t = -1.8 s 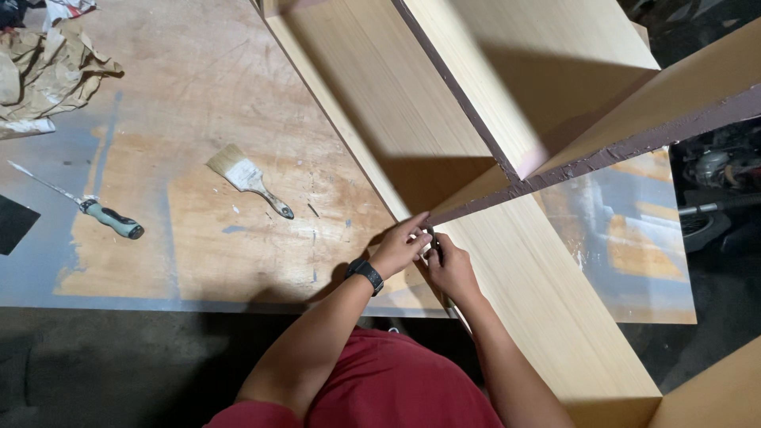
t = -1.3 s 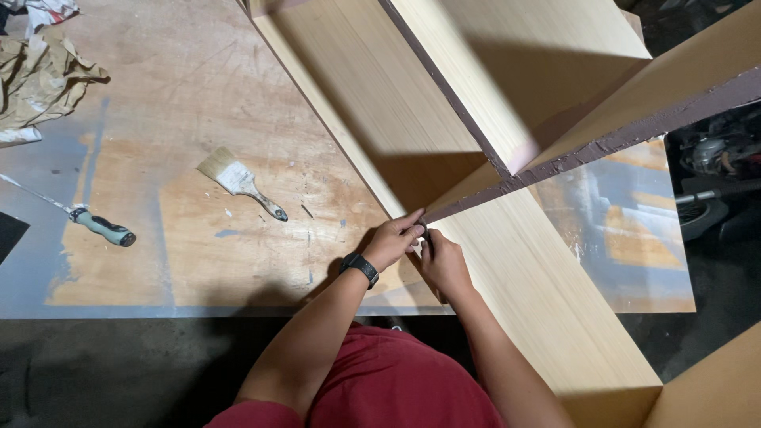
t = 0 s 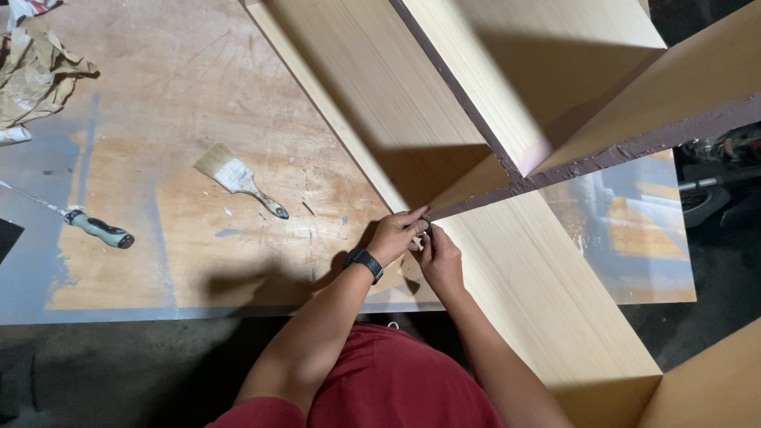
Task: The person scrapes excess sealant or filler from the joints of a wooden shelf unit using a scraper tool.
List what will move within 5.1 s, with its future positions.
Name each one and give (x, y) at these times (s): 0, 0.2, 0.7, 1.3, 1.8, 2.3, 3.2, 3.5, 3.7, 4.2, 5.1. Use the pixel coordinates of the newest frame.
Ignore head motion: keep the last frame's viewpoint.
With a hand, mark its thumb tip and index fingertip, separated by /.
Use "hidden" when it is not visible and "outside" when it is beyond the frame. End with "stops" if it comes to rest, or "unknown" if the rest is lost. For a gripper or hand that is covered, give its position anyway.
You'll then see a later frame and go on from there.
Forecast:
chisel scraper with green handle: (430, 247) (431, 246) (435, 246) (445, 273) (431, 256) (430, 250) stops
right hand: (427, 236)/(423, 231) (426, 235)/(422, 232) (430, 236)/(426, 230) (440, 263)/(435, 255) (425, 249)/(422, 236) (425, 243)/(422, 232) stops

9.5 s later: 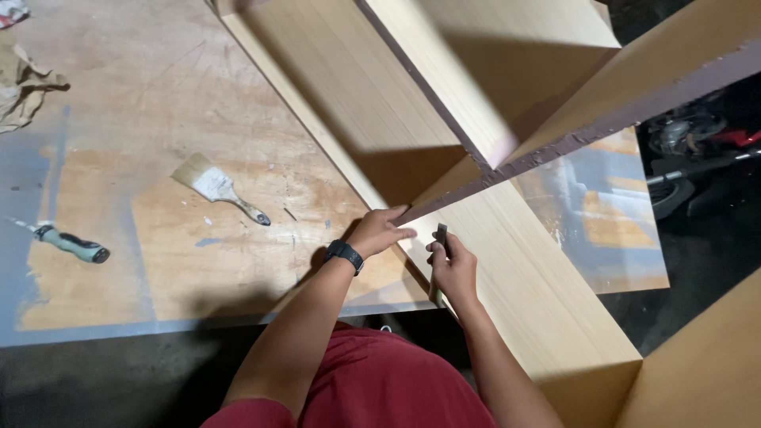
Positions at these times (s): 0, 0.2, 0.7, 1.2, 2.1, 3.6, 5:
chisel scraper with green handle: (442, 257) (442, 272) (443, 290) (473, 279) (472, 281) (514, 209) (513, 206)
left hand: (414, 234)/(402, 204) (419, 224)/(407, 204) (393, 206)/(397, 212) (489, 177)/(489, 156) (639, 130)/(581, 128) (521, 190)/(532, 147) (516, 195)/(533, 147)
right hand: (438, 246)/(434, 235) (436, 257)/(430, 250) (443, 263)/(434, 254) (472, 262)/(479, 234) (472, 262)/(464, 243) (508, 207)/(535, 169) (507, 210)/(526, 174)

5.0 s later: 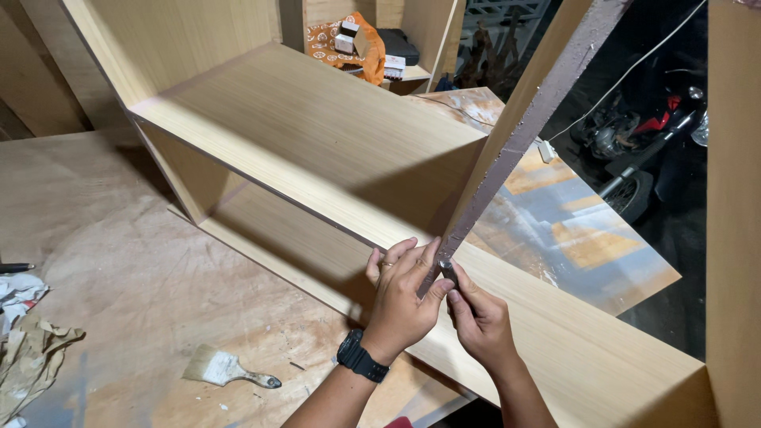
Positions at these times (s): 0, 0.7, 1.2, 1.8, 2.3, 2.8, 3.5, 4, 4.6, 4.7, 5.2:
chisel scraper with green handle: (455, 289) (455, 286) (454, 282) (454, 277) (454, 275) (453, 276) (454, 266) (470, 295) (461, 285) (459, 281) (455, 279)
left hand: (448, 282)/(443, 243) (448, 278)/(442, 244) (447, 273)/(443, 245) (447, 268)/(444, 248) (447, 269)/(442, 245) (445, 270)/(443, 246) (449, 256)/(438, 245) (462, 224)/(450, 231) (458, 274)/(447, 229) (456, 273)/(446, 229) (454, 269)/(446, 231)
right hand: (453, 294)/(451, 261) (451, 291)/(453, 261) (454, 285)/(450, 259) (453, 277)/(444, 261) (452, 279)/(444, 263) (452, 282)/(447, 258) (453, 267)/(444, 264) (472, 280)/(465, 265) (463, 284)/(458, 261) stops

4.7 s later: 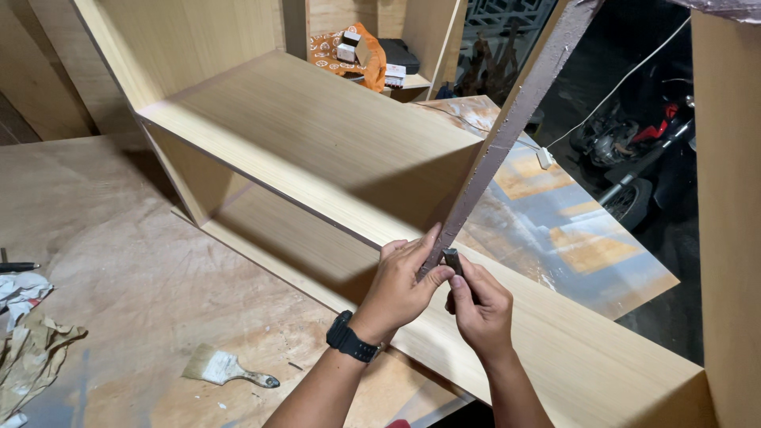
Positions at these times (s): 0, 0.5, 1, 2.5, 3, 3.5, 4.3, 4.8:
chisel scraper with green handle: (454, 277) (450, 274) (449, 274) (469, 296) (473, 270) (472, 265) (471, 257) (504, 271)
left hand: (450, 269)/(442, 226) (449, 265)/(441, 229) (448, 263)/(443, 229) (435, 239)/(440, 234) (465, 276)/(443, 225) (462, 258)/(440, 221) (461, 255)/(443, 221) (450, 249)/(445, 223)
right hand: (456, 277)/(452, 253) (452, 276)/(450, 252) (451, 275)/(449, 253) (468, 280)/(463, 259) (471, 271)/(460, 240) (468, 266)/(456, 240) (466, 261)/(452, 240) (501, 275)/(491, 246)

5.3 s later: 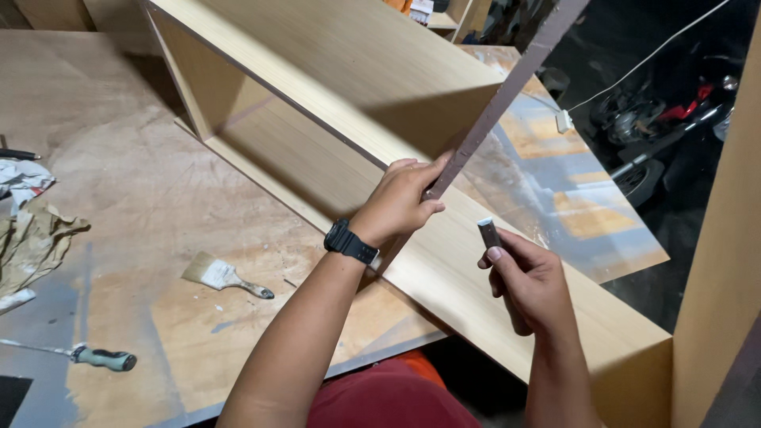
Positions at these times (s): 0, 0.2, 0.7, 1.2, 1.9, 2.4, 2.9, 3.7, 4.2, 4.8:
chisel scraper with green handle: (501, 271) (488, 293) (490, 267) (451, 243) (426, 237) (430, 229) stops
left hand: (445, 208)/(449, 157) (447, 213)/(447, 157) (459, 199)/(449, 152) (462, 199)/(456, 152) (442, 202)/(457, 157) (447, 195)/(459, 158) (449, 195)/(461, 158) (450, 188)/(460, 157) (451, 185)/(462, 151) (456, 183)/(464, 151)
right hand: (493, 251)/(487, 227) (486, 269)/(473, 250) (483, 250)/(486, 218) (455, 211)/(459, 187) (435, 219)/(455, 196) (440, 212)/(463, 191) (440, 214)/(461, 192) (443, 211)/(464, 189) stops

